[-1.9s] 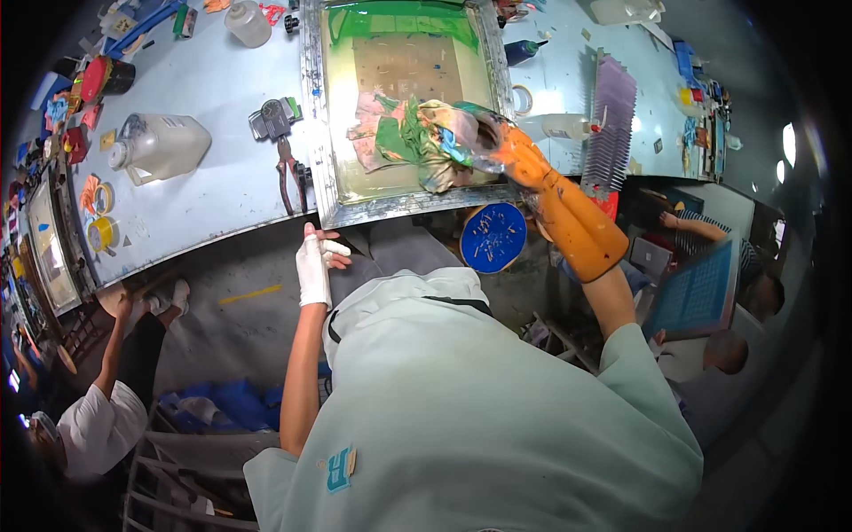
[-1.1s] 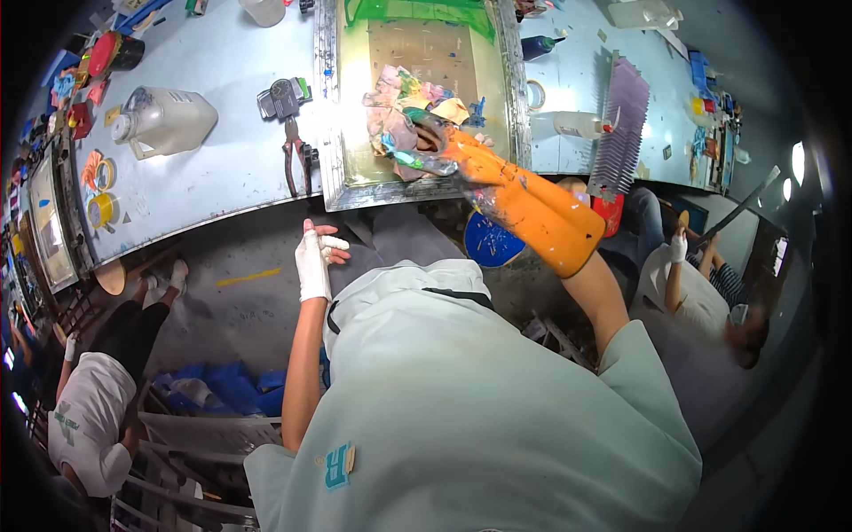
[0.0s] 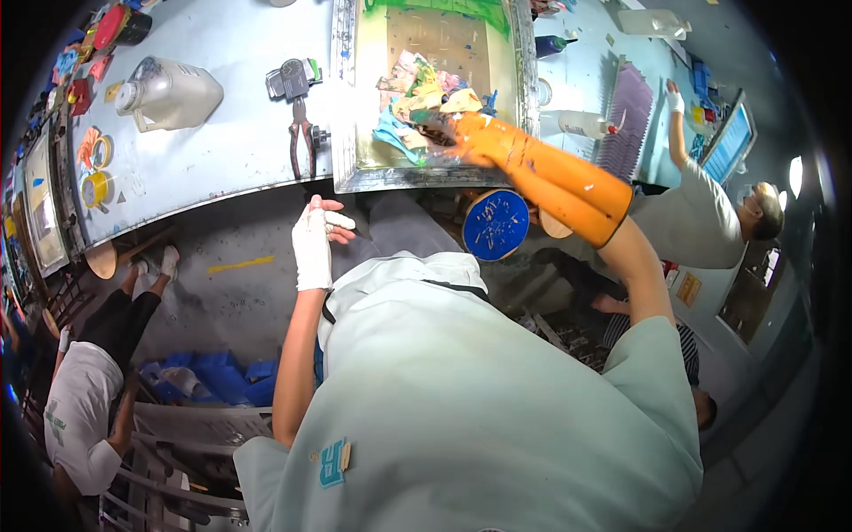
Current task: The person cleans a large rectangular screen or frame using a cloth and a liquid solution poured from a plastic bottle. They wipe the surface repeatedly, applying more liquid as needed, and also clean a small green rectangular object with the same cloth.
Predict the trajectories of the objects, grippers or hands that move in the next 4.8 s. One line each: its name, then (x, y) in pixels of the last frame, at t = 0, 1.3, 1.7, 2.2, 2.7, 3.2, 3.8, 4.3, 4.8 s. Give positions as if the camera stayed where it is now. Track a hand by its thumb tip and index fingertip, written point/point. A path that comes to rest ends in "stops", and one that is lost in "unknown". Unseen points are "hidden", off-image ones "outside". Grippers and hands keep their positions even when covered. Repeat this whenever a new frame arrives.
multicolored bundle of rags: (421, 106) (429, 116) (421, 110) (435, 113) (440, 113) (423, 113) (422, 110) (401, 116) (394, 127)
left hand: (313, 197)/(337, 205) (317, 214)/(340, 222) (326, 209)/(341, 215) (406, 116)/(400, 107) (385, 132)/(376, 122) (344, 150)/(340, 148) (328, 168)/(328, 167) (286, 184)/(289, 184) (166, 147)/(151, 142)
right hand: (437, 158)/(437, 130) (481, 136)/(462, 113) (441, 103)/(442, 72) (464, 120)/(469, 90) (496, 98)/(494, 89) (461, 98)/(472, 84) (460, 101)/(464, 87) (425, 124)/(437, 94) (397, 133)/(402, 120)

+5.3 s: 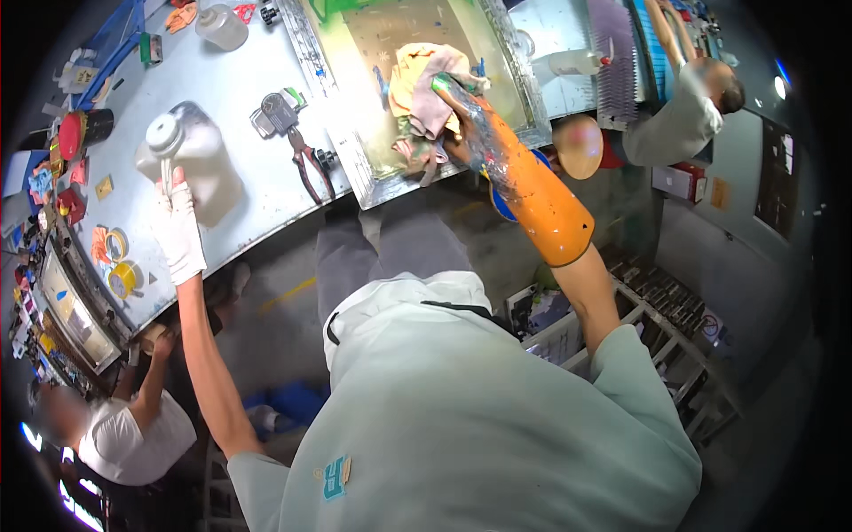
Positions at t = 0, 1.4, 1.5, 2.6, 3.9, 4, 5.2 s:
multicolored bundle of rags: (429, 101) (416, 119) (415, 119) (377, 113) (489, 90) (420, 125) (595, 212)
large translucent plastic jug: (184, 153) (341, 175) (338, 176) (176, 168) (176, 176) stops
metal-framed printing screen with green tape: (413, 60) (413, 60) (413, 60) (413, 60) (413, 60) (413, 60) (435, 57)
left hand: (181, 175)/(182, 177) (412, 144)/(399, 137) (412, 145)/(400, 138) (161, 194)/(169, 189) (165, 203)/(175, 199) (167, 212)/(172, 206) (341, 189)/(365, 205)
right hand: (436, 99)/(431, 77) (437, 94)/(415, 92) (435, 98)/(416, 94) (390, 134)/(367, 107) (485, 119)/(469, 96) (440, 152)/(409, 133) (580, 217)/(576, 175)

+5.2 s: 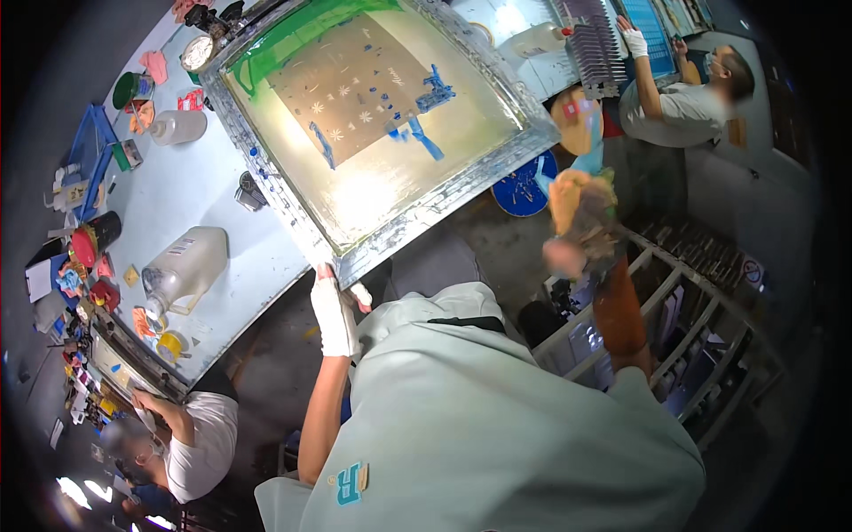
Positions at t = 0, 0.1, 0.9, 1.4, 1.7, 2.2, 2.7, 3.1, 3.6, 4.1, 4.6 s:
multicolored bundle of rags: (580, 219) (535, 231) (342, 84) (516, 138) (376, 163) (343, 178) (408, 64) (380, 135) outside outside outside
large translucent plastic jug: (186, 269) (186, 269) (186, 269) (186, 269) (186, 269) (186, 269) (186, 269) (186, 269) (202, 271) (213, 281) (213, 278)
metal-framed printing screen with green tape: (366, 106) (365, 104) (368, 103) (357, 102) (352, 101) (350, 100) (344, 106) (346, 93) stops
small pink rag: (154, 65) (154, 65) (154, 65) (154, 65) (154, 65) (154, 65) (154, 65) (154, 65) (154, 65) (170, 51) (159, 36)
left hand: (317, 262)/(346, 266) (310, 272)/(340, 266) (312, 278)/(340, 270) (342, 245)/(356, 255) (342, 244)/(356, 255) (349, 243)/(364, 251) (346, 250)/(363, 256) (305, 268)/(328, 271) (244, 265)/(251, 262) stops
right hand: (563, 229)/(555, 180) (538, 234)/(535, 201) (456, 200)/(460, 179) (512, 151)/(494, 127) (409, 174)/(397, 155) (350, 195)/(328, 176) (396, 97)/(383, 85) (363, 148)/(355, 127) (167, 6)/outside (177, 44)/(175, 33) outside

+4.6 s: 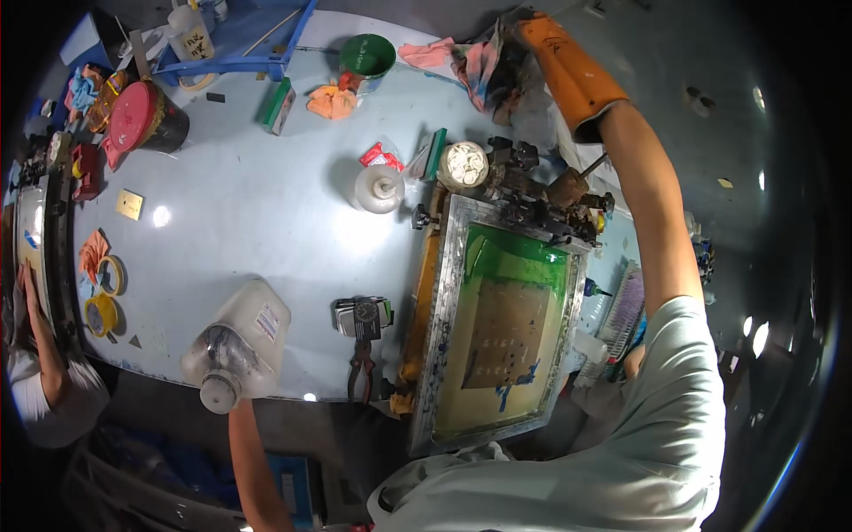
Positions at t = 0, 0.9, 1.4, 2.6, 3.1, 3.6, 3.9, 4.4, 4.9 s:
multicolored bundle of rags: (490, 64) (488, 73) (474, 69) (491, 74) (517, 69) (507, 42) (461, 85) (453, 86) (500, 36)
small green-edged metal squeegee: (278, 105) (278, 105) (278, 105) (278, 105) (291, 104) (261, 146) (245, 169) (238, 149) (213, 110)
small orange rag: (332, 101) (355, 108) (424, 109) (470, 69) (475, 68) (447, 52) hidden hidden hidden
left hand: (249, 330)/(256, 332) (245, 338)/(253, 340) (240, 336)/(247, 338) (236, 207)/(231, 182) (294, 136)/(289, 125) (235, 171)/(239, 173) (217, 176)/(228, 181) (210, 164)/(218, 168) (164, 124)/(190, 106)
right hand: (521, 30)/(525, 24) (368, 123)/(354, 113) (473, 88)/(472, 78) (500, 79)/(513, 72) (531, 62)/(544, 65) (579, 9)/outside (510, 68)/(518, 67) (457, 96)/(472, 92) (508, 47)/(508, 37)

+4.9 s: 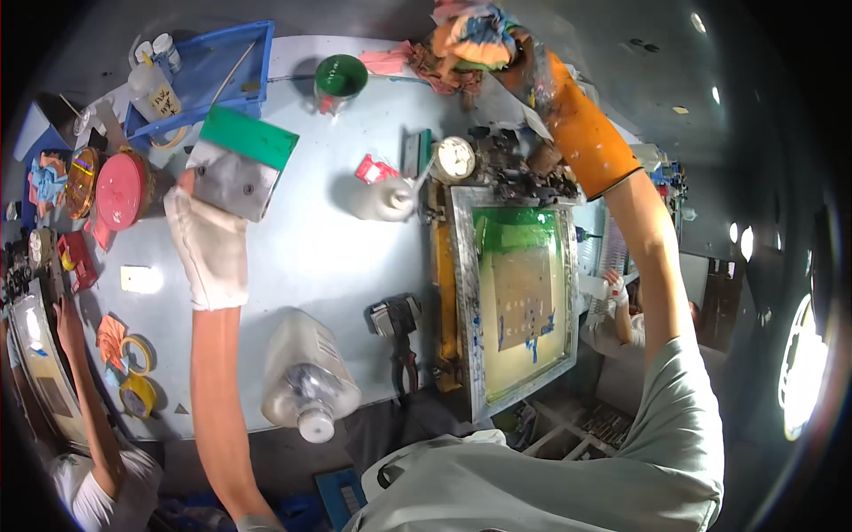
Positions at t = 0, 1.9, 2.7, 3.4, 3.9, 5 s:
multicolored bundle of rags: (473, 40) (458, 529) (516, 526) (538, 527) (507, 526) (512, 504)
small green-edged metal squeegee: (240, 162) outside outside outside outside outside
left hand: (181, 184)/(200, 160) outside/(416, 528) outside/(488, 529) outside/(514, 530) outside outside
right hand: (480, 48)/(477, 37) outside/(467, 520) outside/(515, 529) outside/(539, 531) (492, 531)/(509, 530) (515, 503)/(523, 501)

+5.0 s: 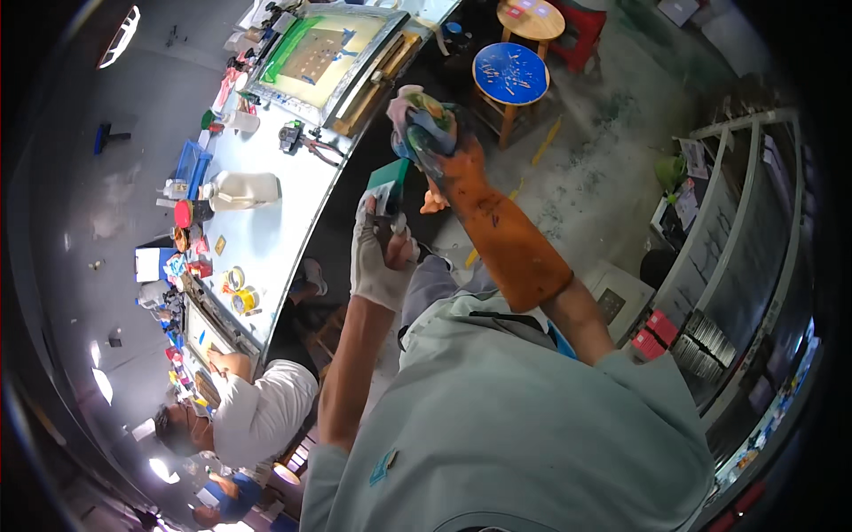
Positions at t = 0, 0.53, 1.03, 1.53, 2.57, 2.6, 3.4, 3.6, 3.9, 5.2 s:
multicolored bundle of rags: (421, 125) (404, 162) (362, 172) (290, 224) (249, 254) (247, 257) (221, 269) (236, 271) (227, 278) (238, 261)
small green-edged metal squeegee: (387, 189) (378, 208) (376, 225) (282, 274) (234, 287) (235, 288) (229, 295) (220, 303) (214, 304) (208, 310)
small orange rag: (433, 201) (421, 217) (409, 235) (316, 273) (281, 280) (279, 281) (263, 277) (263, 281) hidden (280, 290)
left hand: (373, 196)/(388, 211) (367, 207)/(384, 215) (358, 231)/(375, 246) (265, 306)/(279, 270) (232, 287)/(235, 279) (234, 287)/(237, 280) (228, 297)/(228, 291) (221, 301)/(221, 293) (215, 304)/(215, 296) (204, 321)/(213, 313)
right hand: (449, 125)/(429, 108) (399, 174)/(394, 153) (376, 171)/(353, 157) (291, 224)/(283, 216) (248, 266)/(242, 246) (245, 268)/(240, 249) (230, 280)/(222, 272) (240, 283)/(231, 267) (220, 293)/(221, 276) (234, 270)/(230, 252)

